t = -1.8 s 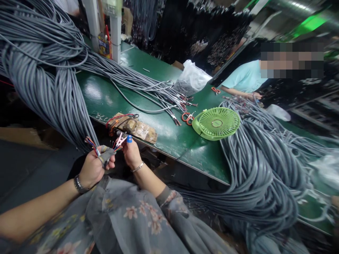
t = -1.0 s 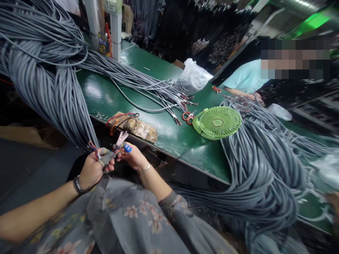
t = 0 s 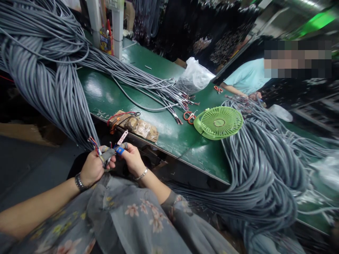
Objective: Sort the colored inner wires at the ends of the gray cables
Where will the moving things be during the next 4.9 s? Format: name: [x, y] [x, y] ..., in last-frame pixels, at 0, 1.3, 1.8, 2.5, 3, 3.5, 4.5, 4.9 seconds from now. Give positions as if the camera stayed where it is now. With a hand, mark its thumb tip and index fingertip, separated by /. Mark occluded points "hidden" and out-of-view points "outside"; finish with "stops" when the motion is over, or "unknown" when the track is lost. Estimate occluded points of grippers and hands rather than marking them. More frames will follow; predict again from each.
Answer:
right hand: [114, 148]/[118, 150] [114, 147]/[119, 150] [125, 133]/[120, 141] [126, 127]/[119, 135] [129, 127]/[119, 135] [127, 127]/[122, 138] [124, 129]/[119, 134] [125, 130]/[124, 138]

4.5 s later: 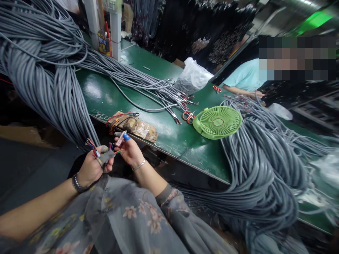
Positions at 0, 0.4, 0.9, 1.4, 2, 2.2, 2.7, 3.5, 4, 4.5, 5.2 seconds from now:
left hand: [117, 154]/[110, 158] [118, 150]/[111, 154] [120, 150]/[112, 155] [121, 160]/[115, 164] [118, 158]/[114, 160] [119, 158]/[113, 161] [116, 156]/[111, 159] [116, 155]/[111, 158] [116, 156]/[110, 158] [118, 160]/[113, 162] [115, 153]/[109, 155]
right hand: [123, 130]/[118, 135] [124, 131]/[123, 140] [125, 126]/[119, 135] [114, 153]/[118, 153] [117, 156]/[118, 155] [114, 155]/[118, 155] [111, 151]/[115, 153] [115, 145]/[117, 151] [110, 152]/[117, 153] [114, 146]/[119, 153] [112, 152]/[117, 153]

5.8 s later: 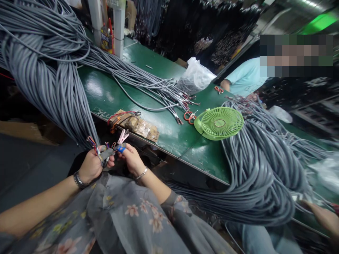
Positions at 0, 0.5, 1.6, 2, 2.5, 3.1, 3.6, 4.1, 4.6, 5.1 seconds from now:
left hand: [117, 152]/[111, 154] [117, 153]/[111, 155] [123, 150]/[117, 153] [123, 149]/[117, 151] [121, 153]/[115, 156] [121, 151]/[115, 154] [122, 151]/[116, 153] [120, 151]/[112, 153] [122, 150]/[115, 153] [119, 154]/[112, 157]
right hand: [114, 147]/[118, 151] [110, 148]/[116, 151] [125, 131]/[120, 141] [127, 125]/[119, 136] [128, 126]/[120, 135] [124, 127]/[120, 135] [128, 125]/[119, 133] [124, 128]/[120, 135] [124, 128]/[121, 134] [124, 133]/[118, 145]

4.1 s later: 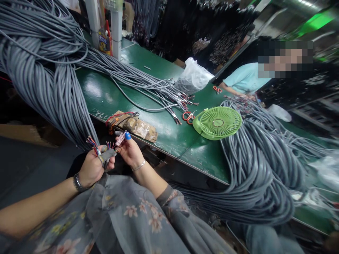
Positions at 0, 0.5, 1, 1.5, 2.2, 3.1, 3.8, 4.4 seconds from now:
left hand: [118, 152]/[110, 155] [120, 151]/[113, 154] [118, 155]/[110, 158] [119, 161]/[110, 163] [118, 155]/[113, 157] [115, 152]/[109, 154] [122, 152]/[116, 155] [119, 152]/[115, 156]
right hand: [122, 129]/[119, 136] [122, 129]/[120, 135] [122, 134]/[116, 147] [112, 153]/[116, 153] [114, 150]/[118, 151] [128, 136]/[122, 147] [123, 128]/[119, 138] [123, 128]/[118, 136]

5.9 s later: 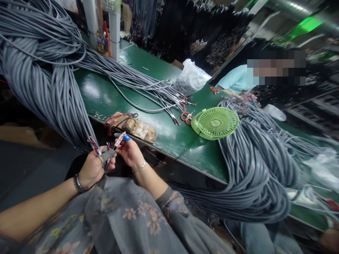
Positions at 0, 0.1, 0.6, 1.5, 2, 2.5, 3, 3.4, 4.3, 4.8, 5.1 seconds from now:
right hand: [121, 130]/[117, 138] [121, 129]/[118, 139] [124, 129]/[118, 137] [113, 150]/[118, 154] [123, 130]/[116, 141] [121, 130]/[117, 139] [121, 129]/[117, 139] [114, 146]/[110, 150] [109, 151]/[114, 152] [122, 138]/[117, 147] [122, 130]/[117, 138]

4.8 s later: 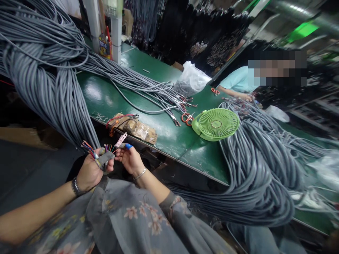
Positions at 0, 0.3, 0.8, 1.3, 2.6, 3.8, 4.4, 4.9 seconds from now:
gray cable ends with colored inner wires: [103, 157] [106, 154] [106, 154] [103, 158] [109, 174] [99, 163] [105, 165] [104, 161]
left hand: [116, 155]/[110, 156] [120, 152]/[113, 154] [119, 153]/[112, 156] [118, 156]/[111, 158] [119, 178]/[125, 167] [113, 161]/[112, 152] [117, 167]/[112, 167] [115, 161]/[110, 167]
right hand: [123, 139]/[118, 148] [123, 131]/[118, 139] [124, 131]/[118, 139] [129, 136]/[122, 145] [110, 173]/[110, 171] [108, 168]/[116, 161] [112, 159]/[116, 156] [108, 154]/[114, 155]

